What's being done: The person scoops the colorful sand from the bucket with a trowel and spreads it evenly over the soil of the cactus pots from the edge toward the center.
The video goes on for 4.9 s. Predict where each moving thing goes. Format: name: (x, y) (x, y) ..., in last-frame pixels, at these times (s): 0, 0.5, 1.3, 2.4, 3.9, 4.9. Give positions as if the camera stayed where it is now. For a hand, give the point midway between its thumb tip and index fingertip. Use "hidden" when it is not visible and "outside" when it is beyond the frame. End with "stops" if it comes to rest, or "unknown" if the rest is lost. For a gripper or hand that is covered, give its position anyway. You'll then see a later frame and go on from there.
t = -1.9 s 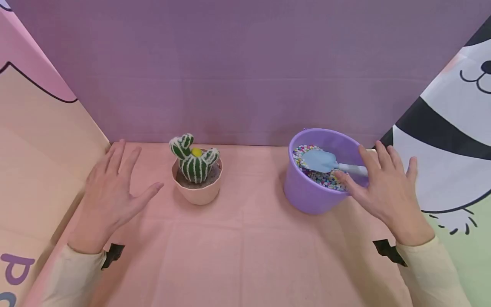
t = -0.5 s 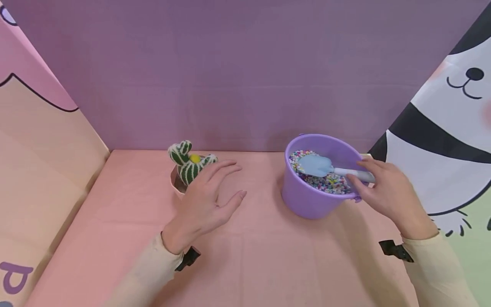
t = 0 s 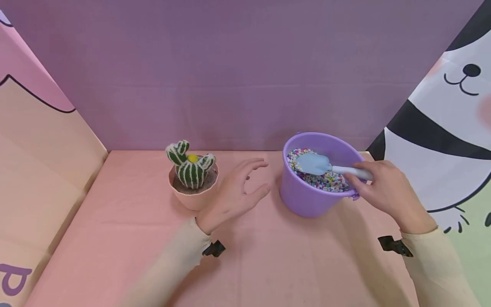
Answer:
light blue trowel: (331, 168) (330, 167) (330, 167) (345, 174) (339, 174) (351, 171)
left hand: (278, 173) (294, 175) (302, 166) stops
right hand: (352, 174) (354, 172) (352, 171) (366, 175) (363, 175) (376, 179)

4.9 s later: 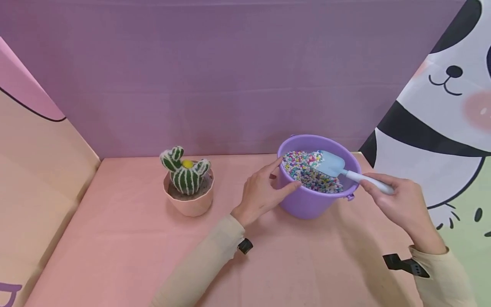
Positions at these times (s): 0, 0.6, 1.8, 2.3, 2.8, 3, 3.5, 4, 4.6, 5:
light blue trowel: (344, 171) (345, 169) (334, 171) (320, 174) (309, 175) (303, 177) (286, 181) (271, 187) (251, 190) (244, 186)
left hand: (299, 168) (297, 169) (275, 176) (255, 181) (233, 183) (222, 185) (200, 187) (187, 187) (179, 185) (183, 180)
right hand: (368, 178) (368, 176) (355, 176) (340, 179) (330, 180) (325, 182) (308, 184) (294, 191) (274, 193) (265, 190)

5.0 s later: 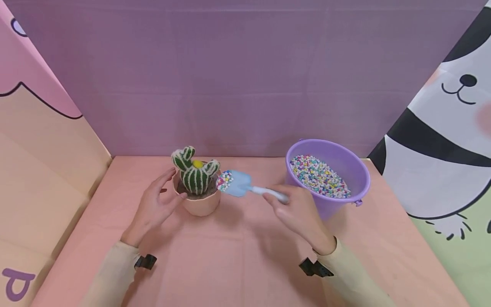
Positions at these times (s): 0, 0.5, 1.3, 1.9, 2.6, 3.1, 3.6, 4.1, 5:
light blue trowel: (252, 188) (244, 181) (241, 180) (241, 179) (240, 177) (240, 177) (238, 178) stops
left hand: (192, 179) (199, 181) (200, 182) (200, 183) (202, 182) (203, 185) (205, 183) stops
right hand: (273, 192) (265, 185) (261, 183) stops

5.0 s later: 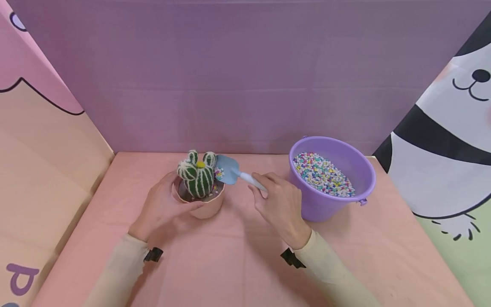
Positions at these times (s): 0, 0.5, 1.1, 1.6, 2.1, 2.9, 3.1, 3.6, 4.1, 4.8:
light blue trowel: (239, 174) (238, 176) (239, 176) (238, 176) (240, 176) (252, 176) (256, 173) (265, 171) (278, 167) (296, 164)
left hand: (209, 183) (213, 182) (211, 183) (209, 184) (208, 184) (200, 173) (201, 172) (208, 171) (221, 177) (258, 190)
right hand: (260, 179) (260, 182) (260, 182) (261, 184) (261, 183) (273, 181) (279, 179) (289, 177) (300, 173) (320, 172)

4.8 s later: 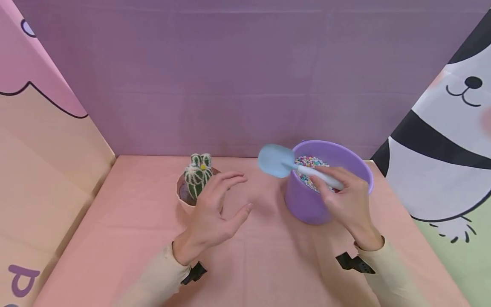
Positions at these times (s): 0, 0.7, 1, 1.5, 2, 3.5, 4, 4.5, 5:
light blue trowel: (296, 166) (319, 166) (333, 165) (339, 178) (345, 181) (343, 179) (349, 176) stops
left hand: (259, 191) (274, 187) (277, 185) (290, 182) (305, 177) (310, 179) (310, 179) (309, 176) (305, 176)
right hand: (319, 174) (342, 173) (354, 172) (363, 179) (367, 181) (365, 180) (373, 180) (373, 180) (376, 179)

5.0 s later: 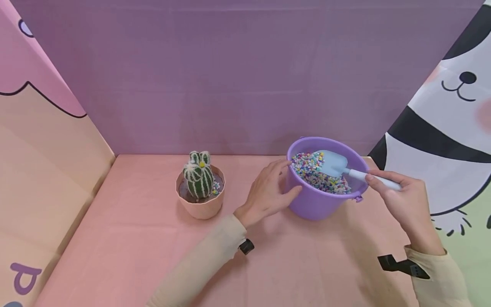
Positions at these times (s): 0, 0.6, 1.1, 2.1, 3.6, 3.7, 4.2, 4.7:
light blue trowel: (348, 171) (343, 172) (337, 170) (312, 170) (289, 172) (287, 171) (275, 175) (260, 179)
left hand: (303, 173) (297, 175) (283, 177) (262, 186) (233, 202) (229, 202) (199, 194) (196, 186)
right hand: (373, 175) (368, 175) (362, 173) (336, 173) (313, 172) (311, 172) (299, 175) (284, 178)

